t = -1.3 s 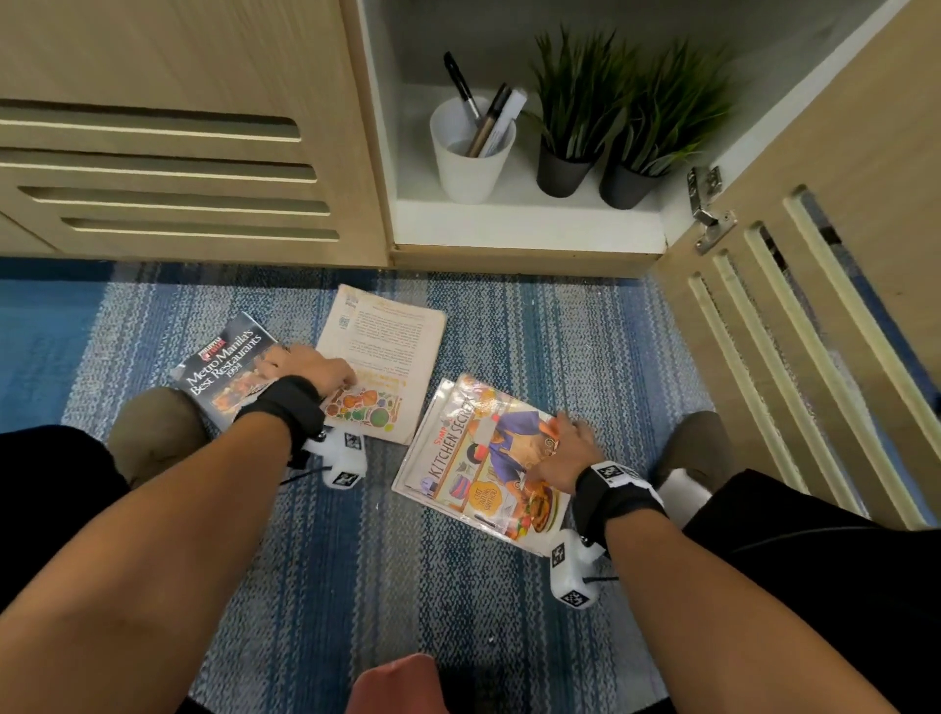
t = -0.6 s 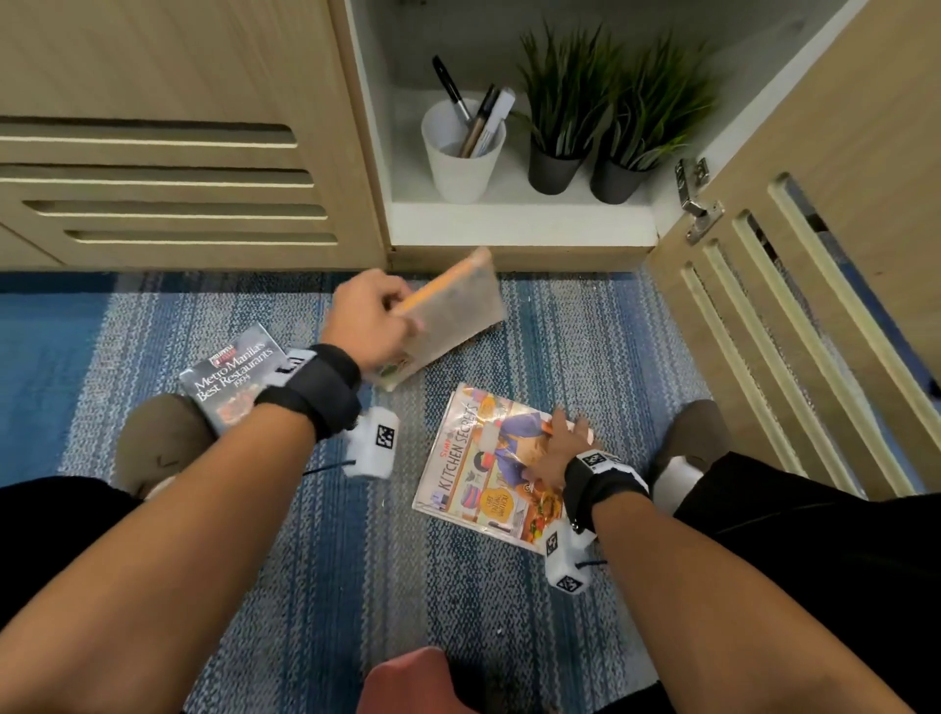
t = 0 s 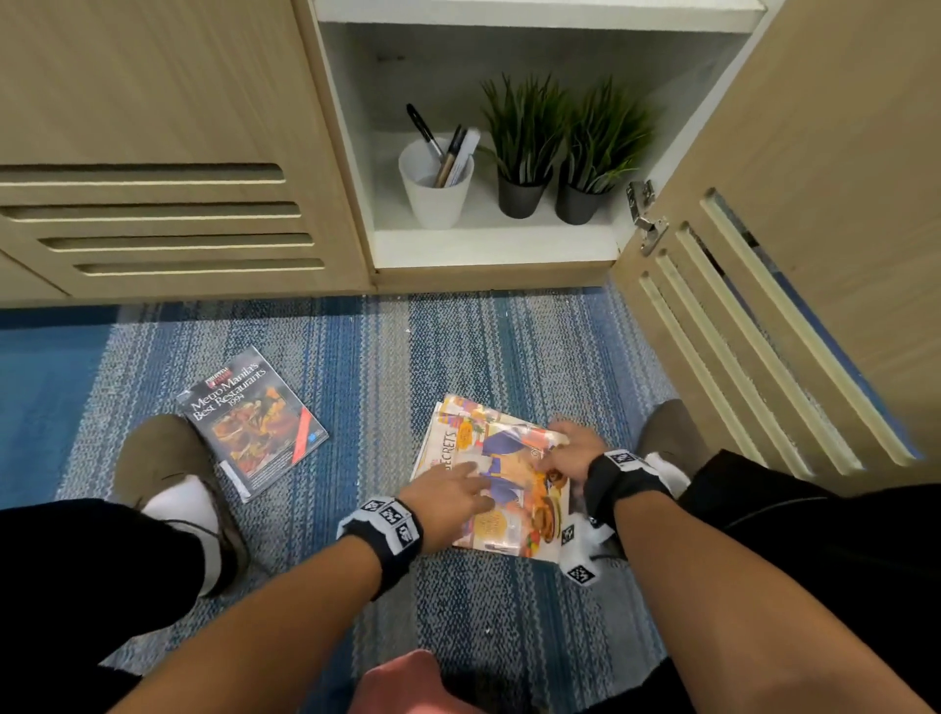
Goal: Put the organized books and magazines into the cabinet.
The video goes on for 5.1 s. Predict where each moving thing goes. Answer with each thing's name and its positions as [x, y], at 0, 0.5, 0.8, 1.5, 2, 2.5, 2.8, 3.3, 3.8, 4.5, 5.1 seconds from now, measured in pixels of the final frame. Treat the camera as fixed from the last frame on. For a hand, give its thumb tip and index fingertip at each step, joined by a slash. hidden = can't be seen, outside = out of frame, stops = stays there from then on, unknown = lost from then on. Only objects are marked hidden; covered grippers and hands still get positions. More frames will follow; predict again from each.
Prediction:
Metro Manila's Best Restaurants book: [253, 421] [254, 407] [281, 404] [372, 367] [507, 488] [512, 492] [493, 468] [475, 466] [463, 429] [448, 395] [448, 413]
Kitchen Secrets magazine stack: [500, 478] [493, 480] [490, 482] [488, 482] [444, 442] [458, 424] [464, 526] [413, 477] [398, 422] [448, 362] [448, 409]
left hand: [464, 530]/[493, 504] [281, 433]/[249, 422] [330, 473]/[302, 439] [382, 387]/[382, 381] [492, 519]/[466, 551] [465, 502]/[475, 475] [419, 452]/[399, 455] [456, 478]/[434, 498] [442, 442]/[413, 442] [433, 433]/[404, 393] [431, 458]/[417, 420]
right hand: [530, 471]/[544, 434] [548, 464]/[555, 439] [551, 460]/[554, 449] [549, 456]/[554, 441] [513, 455]/[531, 437] [511, 472]/[547, 427] [515, 453]/[548, 433] [490, 500]/[525, 477] [465, 438]/[469, 465] [480, 427]/[490, 377] [477, 449]/[480, 416]

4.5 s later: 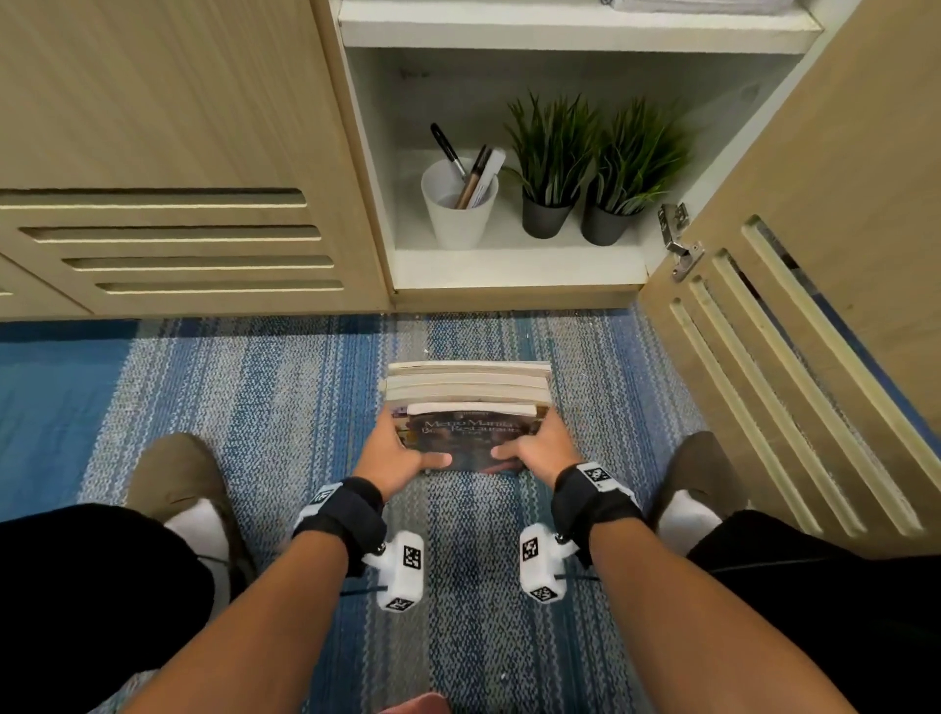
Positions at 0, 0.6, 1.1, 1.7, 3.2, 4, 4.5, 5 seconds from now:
Metro Manila's Best Restaurants book: [470, 437] [474, 461] [472, 457] [468, 464] outside outside outside outside
Kitchen Secrets magazine stack: [468, 387] [467, 437] [467, 432] [469, 441] outside outside outside outside
left hand: [451, 463]/[421, 417] [448, 491]/[433, 447] [436, 482]/[429, 449] [428, 480]/[428, 452] outside unknown
right hand: [499, 458]/[511, 406] [495, 481]/[499, 445] [486, 480]/[496, 442] [496, 477]/[497, 444] outside outside outside unknown

